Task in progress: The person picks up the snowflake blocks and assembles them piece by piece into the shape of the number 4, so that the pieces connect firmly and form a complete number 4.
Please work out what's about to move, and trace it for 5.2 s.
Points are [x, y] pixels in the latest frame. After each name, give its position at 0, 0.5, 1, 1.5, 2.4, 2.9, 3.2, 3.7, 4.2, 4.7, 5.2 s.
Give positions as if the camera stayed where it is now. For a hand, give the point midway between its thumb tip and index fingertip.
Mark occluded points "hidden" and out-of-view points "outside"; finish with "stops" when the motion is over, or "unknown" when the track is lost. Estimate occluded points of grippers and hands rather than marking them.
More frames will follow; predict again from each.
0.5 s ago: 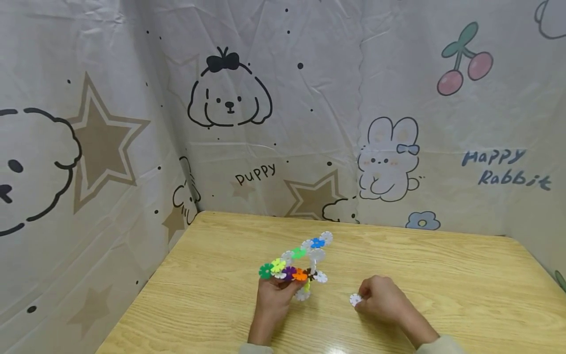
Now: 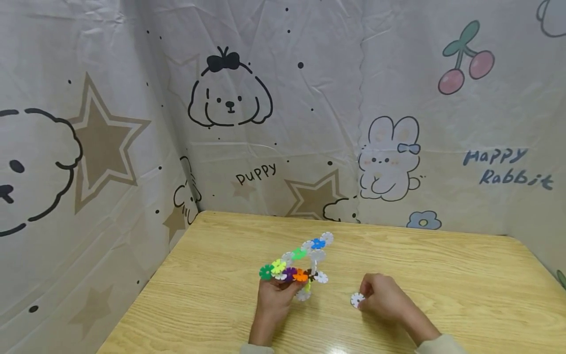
multicolored snowflake block assembly: [302, 269] [303, 270] [306, 271] [308, 272] [309, 273] [312, 275] [310, 273] [311, 272] [319, 275] [327, 277] [338, 278]
white snowflake block: [357, 300] [354, 290] [344, 283] [339, 282] [340, 283] [342, 284] [342, 284] [343, 282] hidden hidden hidden
left hand: [302, 272] [305, 273] [308, 275] [309, 275] [311, 278] [313, 277] [312, 276] [314, 275] [322, 275] [327, 277] [318, 274]
right hand: [358, 298] [353, 290] [342, 283] [336, 281] [337, 281] [337, 281] [336, 281] [337, 279] [335, 278] [340, 280] [351, 283]

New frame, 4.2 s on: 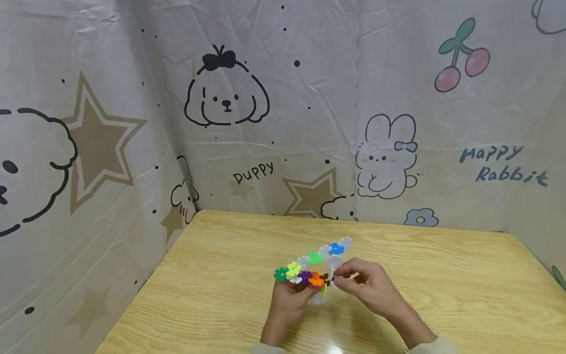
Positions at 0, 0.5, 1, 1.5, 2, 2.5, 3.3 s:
multicolored snowflake block assembly: [317, 273] [324, 275] [336, 277] [338, 282] [337, 281] [341, 287] [342, 295]
white snowflake block: hidden hidden hidden hidden [371, 290] [373, 294] [375, 302]
right hand: [332, 276] [337, 278] [348, 281] [349, 285] [349, 287] [353, 294] [355, 301]

